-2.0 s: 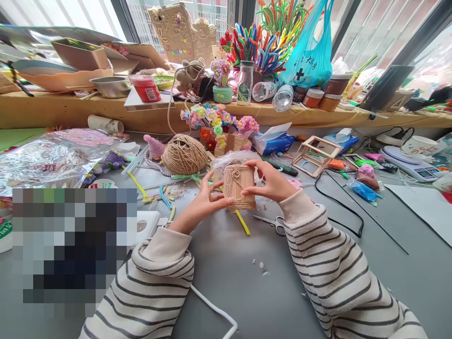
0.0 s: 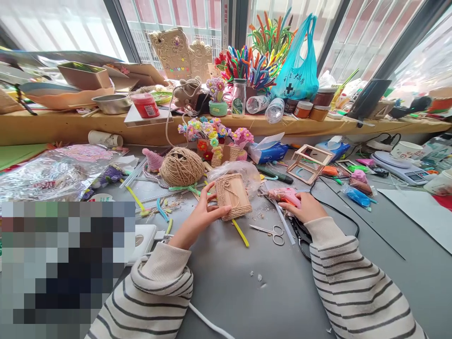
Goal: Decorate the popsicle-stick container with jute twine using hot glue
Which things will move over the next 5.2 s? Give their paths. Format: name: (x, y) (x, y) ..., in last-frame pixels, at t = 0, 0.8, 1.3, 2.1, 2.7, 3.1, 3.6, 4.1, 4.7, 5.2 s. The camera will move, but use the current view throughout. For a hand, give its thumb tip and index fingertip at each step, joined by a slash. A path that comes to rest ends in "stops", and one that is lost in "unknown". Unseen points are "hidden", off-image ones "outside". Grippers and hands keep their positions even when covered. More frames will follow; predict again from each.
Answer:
twine-decorated popsicle-stick container: (233, 197) (234, 198) (240, 213) (241, 216) (252, 230) (254, 233) (257, 237) (257, 234) (213, 183) (229, 184)
pink hot glue gun: (286, 197) (295, 182) (298, 180) (296, 181) (296, 181) (296, 181) (296, 182) (295, 182) (299, 180) (286, 184)
left hand: (231, 205)/(215, 183) (232, 210)/(215, 181) (236, 234)/(221, 189) (236, 241)/(223, 194) (230, 229)/(232, 211) (225, 230)/(233, 226) (223, 231)/(237, 226) (225, 228)/(242, 219) (225, 204)/(217, 190) (231, 195)/(233, 196)
right hand: (279, 202)/(291, 202) (293, 191)/(303, 183) (293, 188)/(306, 183) (290, 189)/(303, 184) (291, 188)/(303, 184) (291, 189)/(303, 184) (290, 189)/(303, 184) (290, 190)/(303, 184) (293, 188)/(306, 183) (279, 195)/(297, 191)

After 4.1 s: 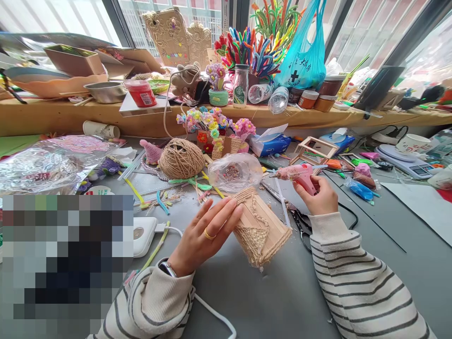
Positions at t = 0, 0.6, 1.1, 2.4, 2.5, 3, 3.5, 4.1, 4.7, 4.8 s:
twine-decorated popsicle-stick container: (259, 227) (214, 176) (230, 176) (230, 178) stops
pink hot glue gun: (299, 175) (302, 173) (290, 177) (278, 176) (278, 176) (277, 176) (276, 178) stops
left hand: (227, 221)/(244, 212) (226, 197)/(218, 183) (233, 188)/(234, 189) (230, 187)/(237, 186) (230, 187)/(237, 186) (234, 192)/(237, 191) stops
right hand: (293, 183)/(306, 177) (296, 181)/(309, 176) (282, 188)/(300, 185) (269, 187)/(289, 181) (269, 186)/(289, 181) (268, 187)/(288, 181) (267, 189)/(287, 183) (267, 193)/(287, 183) stops

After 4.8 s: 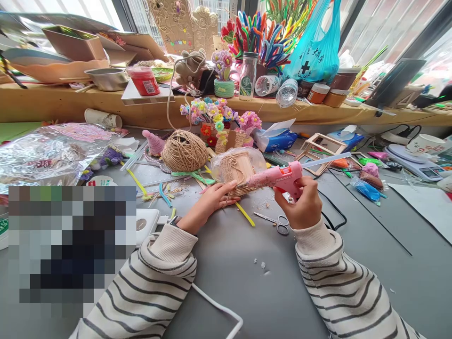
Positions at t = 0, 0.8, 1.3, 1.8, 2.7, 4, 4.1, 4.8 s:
right hand: (275, 189)/(291, 182) (278, 189)/(291, 182) (279, 188)/(293, 181) (281, 188)/(294, 181) (283, 188)/(296, 178) (286, 187)/(299, 178) stops

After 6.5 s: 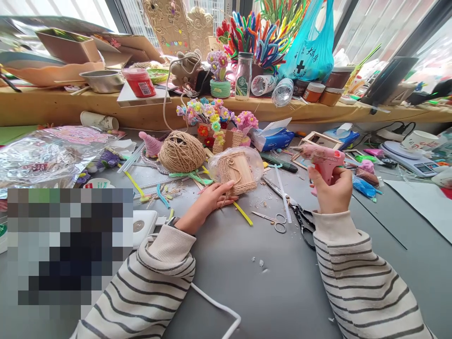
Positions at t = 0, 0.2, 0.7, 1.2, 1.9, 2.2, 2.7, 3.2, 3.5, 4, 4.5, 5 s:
twine-decorated popsicle-stick container: (237, 174) (236, 174) (233, 171) (236, 178) (241, 180) stops
pink hot glue gun: (323, 160) (321, 166) (295, 180) (300, 176) stops
left hand: (236, 182)/(238, 183) (235, 182)/(237, 182) (230, 180)/(234, 181) (234, 184)/(234, 187) (230, 180)/(227, 189) (227, 190)/(220, 194) (226, 186)/(225, 190) (230, 190)/(226, 195) (229, 191)/(225, 195) (230, 190)/(226, 195) (230, 190)/(224, 191) (234, 190)/(222, 189)
right hand: (307, 167)/(326, 170) (314, 170)/(321, 173) (294, 180)/(303, 182) (243, 154)/(239, 149) (247, 156)/(244, 163) (248, 156)/(245, 163) (249, 157)/(246, 164) (240, 179)/(245, 165) (242, 187)/(245, 165) stops

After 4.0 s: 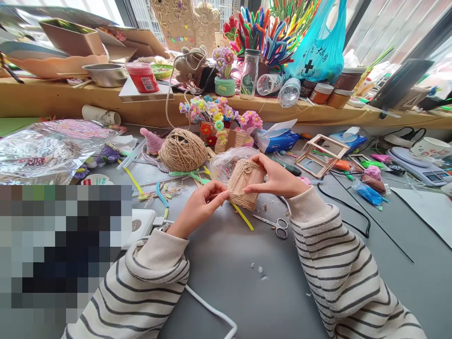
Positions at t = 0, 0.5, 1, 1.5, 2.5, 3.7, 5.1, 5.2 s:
left hand: (231, 193)/(227, 197) (231, 192)/(225, 194) (235, 193)/(223, 190) (235, 193)/(229, 182) (233, 193)/(227, 180) (236, 196)/(227, 182) stops
right hand: (244, 192)/(247, 166) (244, 192)/(246, 167) (244, 192)/(246, 166) (244, 192)/(246, 168) (244, 193)/(245, 168) (238, 199)/(245, 162) (246, 190)/(246, 163) (243, 197)/(246, 164)

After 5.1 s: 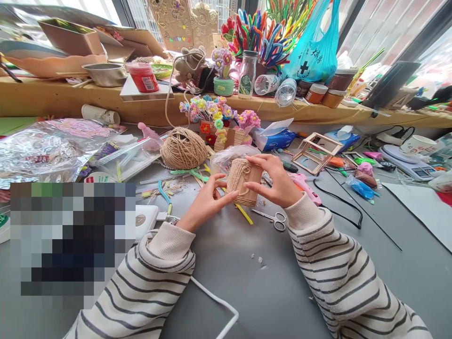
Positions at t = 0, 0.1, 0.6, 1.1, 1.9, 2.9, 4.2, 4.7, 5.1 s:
left hand: (238, 192)/(228, 178) (239, 194)/(227, 178) (239, 194)/(226, 179) (235, 187)/(226, 175) (239, 194)/(226, 176) (237, 193)/(224, 176) (238, 193)/(223, 172) stops
right hand: (246, 186)/(245, 160) (243, 192)/(245, 161) (241, 194)/(245, 163) (243, 187)/(249, 162) (242, 188)/(247, 163) (240, 194)/(246, 162) (248, 187)/(245, 159) (275, 194)/(273, 200) (252, 210)/(256, 209)

